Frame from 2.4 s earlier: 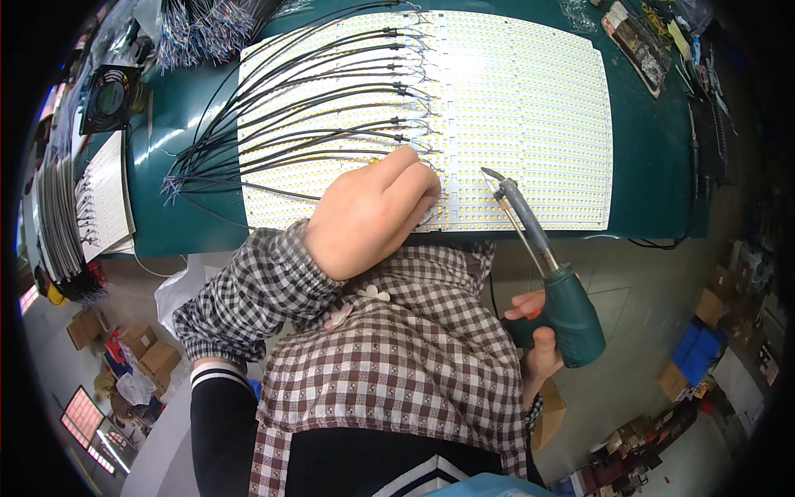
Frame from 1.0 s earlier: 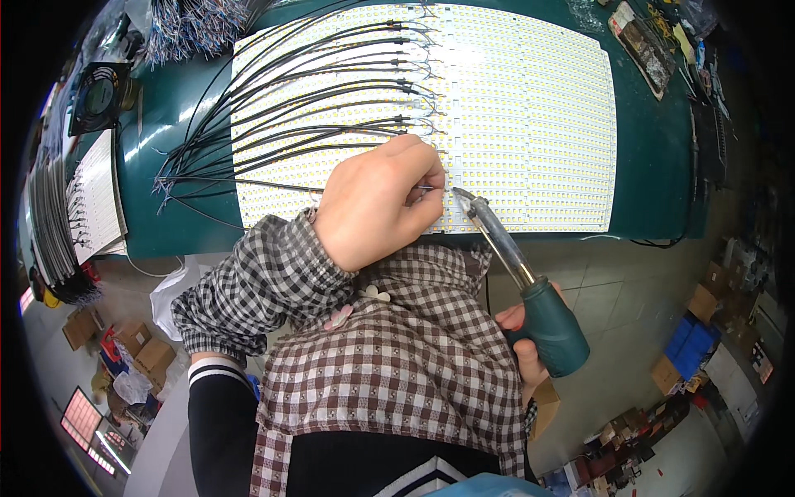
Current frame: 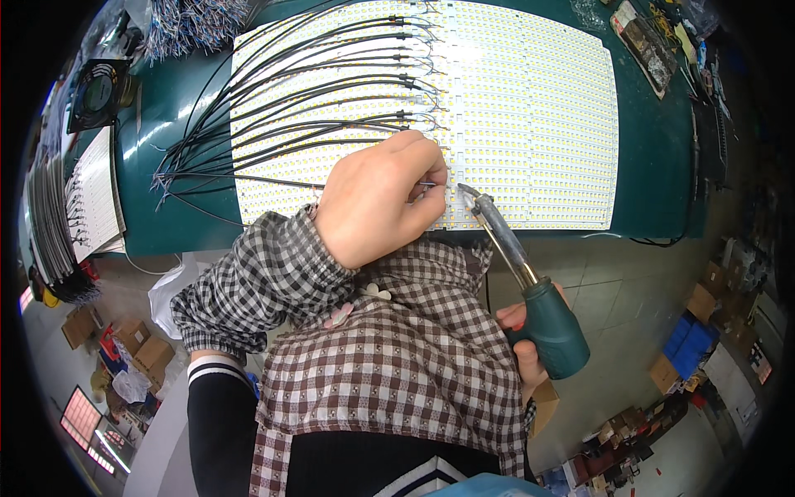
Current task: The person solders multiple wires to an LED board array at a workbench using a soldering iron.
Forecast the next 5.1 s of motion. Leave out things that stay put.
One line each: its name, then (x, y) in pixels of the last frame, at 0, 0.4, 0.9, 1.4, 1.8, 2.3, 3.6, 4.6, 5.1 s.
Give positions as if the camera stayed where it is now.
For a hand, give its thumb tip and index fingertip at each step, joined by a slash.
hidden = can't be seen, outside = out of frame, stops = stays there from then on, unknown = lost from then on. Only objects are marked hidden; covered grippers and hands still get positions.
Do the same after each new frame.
green soldering gun: (542, 298) (551, 298) (552, 301) (550, 304) (539, 308) (528, 309) (589, 290) (649, 137) (651, 124)
white LED board with soldered wires: (436, 111) (436, 111) (436, 111) (436, 111) (436, 111) (436, 111) (436, 111) (406, 110) (392, 108)
single black wire: (296, 184) (296, 191) (296, 191) (294, 191) (292, 193) (289, 191) (287, 192) (286, 193) (277, 199)
left hand: (434, 190)/(432, 179) (425, 219)/(430, 207) (416, 220)/(428, 210) (422, 204)/(420, 196) (420, 207)/(422, 201) (419, 207)/(419, 200) (419, 207)/(420, 199) (271, 213)/(252, 217) (247, 224)/(238, 217)
right hand: (517, 349)/(535, 281) (528, 352)/(537, 287) (528, 354)/(543, 286) (526, 357)/(546, 285) (516, 361)/(532, 291) (505, 361)/(519, 296) (592, 353)/(571, 269) (676, 165)/(632, 115) (680, 158)/(634, 107)

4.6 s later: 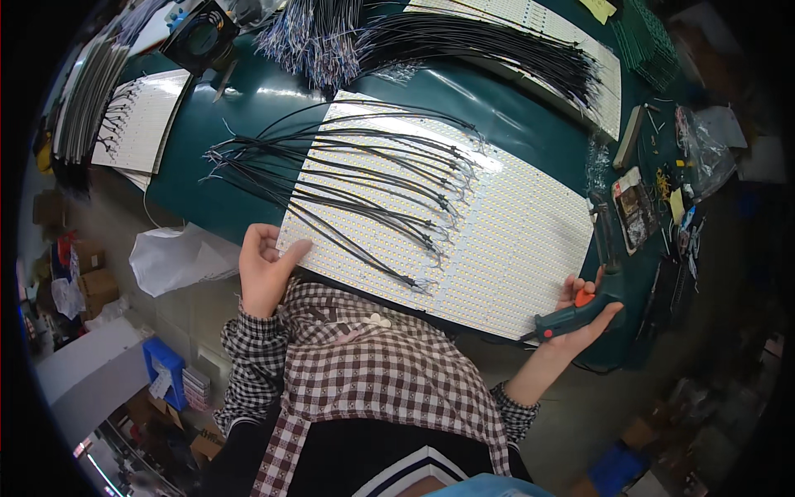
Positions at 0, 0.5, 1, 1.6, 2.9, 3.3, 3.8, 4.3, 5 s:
green soldering gun: (607, 285) (612, 276) (623, 286) (653, 295) (669, 331) (669, 309) (657, 300) stops
white LED board with soldered wires: (441, 214) (434, 212) (435, 218) (207, 199) (106, 175) stops
small bunch of black wires: hidden hidden hidden hidden hidden hidden (587, 22) outside hidden
left hand: (308, 242)/(288, 236) (290, 243)/(280, 232) (330, 267)/(323, 226) (102, 258)/(104, 235) (76, 223)/(73, 224) (527, 46)/(547, 19) (591, 40)/(593, 25) (633, 8)/outside unknown
right hand: (622, 308)/(602, 265) (626, 304)/(605, 260) (630, 317)/(613, 268) (660, 321)/(654, 269) (669, 355)/(673, 315) (672, 330)/(669, 288) (662, 325)/(653, 281) stops

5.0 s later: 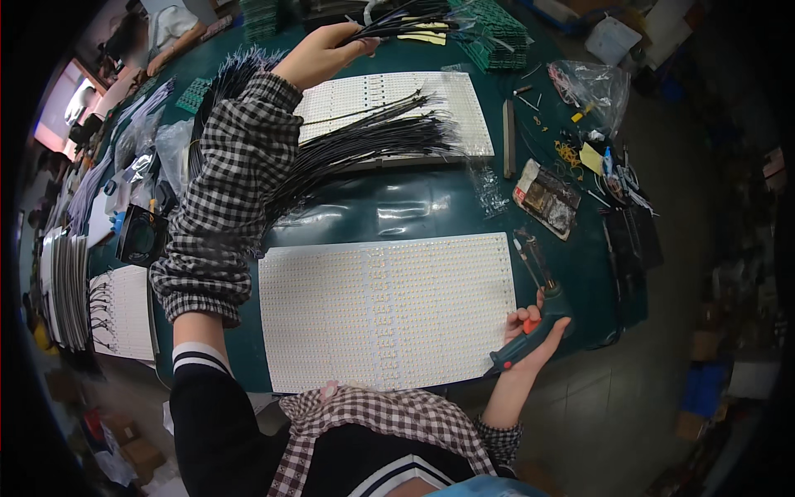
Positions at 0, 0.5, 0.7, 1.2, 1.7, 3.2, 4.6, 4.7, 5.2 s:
green soldering gun: (554, 301) (557, 302) (565, 307) (564, 300) (619, 254) (468, 303) (461, 304) stops
small bunch of black wires: (356, 35) (374, 165) (386, 238) (348, 318) stops
single black wire: hidden hidden hidden (332, 296) (314, 287) (302, 273) stops
left hand: (371, 44)/(369, 45) (389, 70)/(372, 60) (376, 243)/(367, 227) (338, 315)/(340, 302) (391, 279)/(388, 266) (372, 262)/(366, 254) stops
right hand: (570, 322)/(540, 290) (573, 325)/(542, 291) (577, 324)/(550, 289) (581, 321)/(551, 285) (639, 283)/(609, 247) (453, 329)/(458, 323) (438, 333)/(455, 317) (438, 332)/(456, 316) (438, 331)/(461, 309)

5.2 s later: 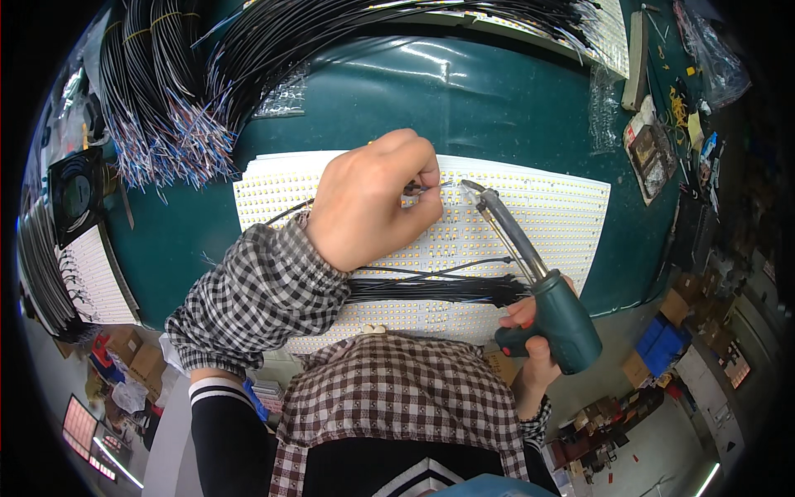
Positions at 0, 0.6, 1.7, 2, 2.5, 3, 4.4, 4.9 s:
green soldering gun: (553, 290) (562, 292) (560, 294) (556, 291) (552, 289) (560, 294) (607, 318) (601, 307)
single black wire: (298, 206) (296, 210) (303, 196) (302, 195) (303, 195) (304, 195) (312, 185) (312, 185)
single black wire: (373, 268) (373, 268) (373, 268) (373, 268) (373, 268) (373, 268) (300, 215) (306, 225)
right hand: (532, 349)/(536, 279) (543, 350)/(541, 281) (540, 350)/(524, 309) (534, 347)/(530, 295) (523, 345)/(539, 277) (542, 350)/(534, 297) (595, 374)/(569, 326) (591, 361)/(566, 317)

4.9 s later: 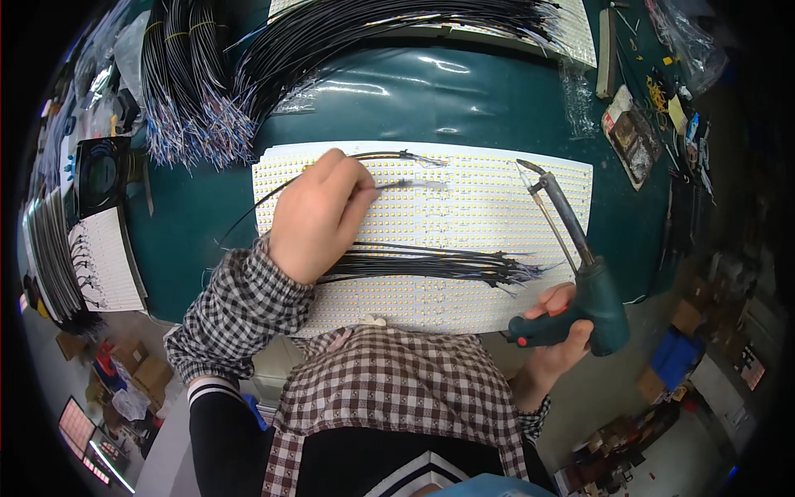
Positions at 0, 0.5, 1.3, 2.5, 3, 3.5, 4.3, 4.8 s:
green soldering gun: (593, 276) (589, 277) (561, 278) (539, 279) stops
left hand: (373, 195)/(363, 182) (417, 195)/(415, 184) (421, 187)/(415, 179) (421, 188)/(416, 181) (421, 188)/(416, 181) (423, 187)/(416, 180) (425, 188)/(424, 178) (424, 188)/(423, 180)
right hand: (589, 327)/(559, 293) (584, 326)/(556, 294) (553, 326)/(535, 284) (520, 327)/(530, 276) (510, 323)/(530, 268) (527, 323)/(516, 296) (529, 324)/(517, 297) (518, 323)/(536, 265)

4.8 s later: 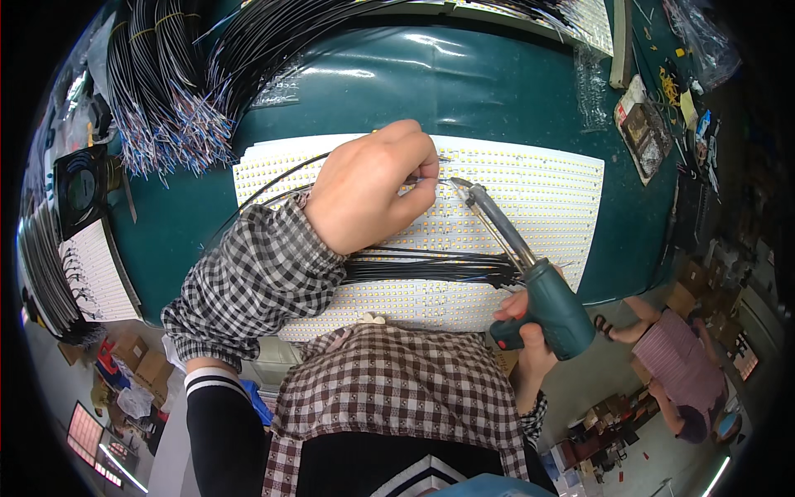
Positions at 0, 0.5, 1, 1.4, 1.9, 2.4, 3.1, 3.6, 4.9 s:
green soldering gun: (544, 278) (550, 280) (570, 287) (590, 295) (595, 295) (596, 296) (597, 297) (603, 287) (568, 296)
small bunch of black wires: (376, 268) (376, 268) (376, 268) (376, 268) (381, 272) (376, 265) (380, 288) (367, 294) (367, 294)
single black wire: hidden hidden hidden hidden hidden (367, 211) (363, 290) (314, 231) (296, 229)
left hand: (422, 183)/(421, 175) (423, 182)/(422, 173) (421, 224)/(427, 203) (405, 262)/(403, 253) (351, 250)/(351, 243) (359, 222)/(357, 210) (397, 301)/(397, 292) (386, 218)/(386, 197) (412, 204)/(405, 195)
right hand: (521, 329)/(539, 262) (530, 330)/(518, 302) (560, 337)/(536, 306) (576, 343)/(555, 305) (581, 349)/(556, 305) (583, 347)/(559, 304) (584, 339)/(561, 297) (588, 343)/(577, 287) (554, 347)/(550, 289)

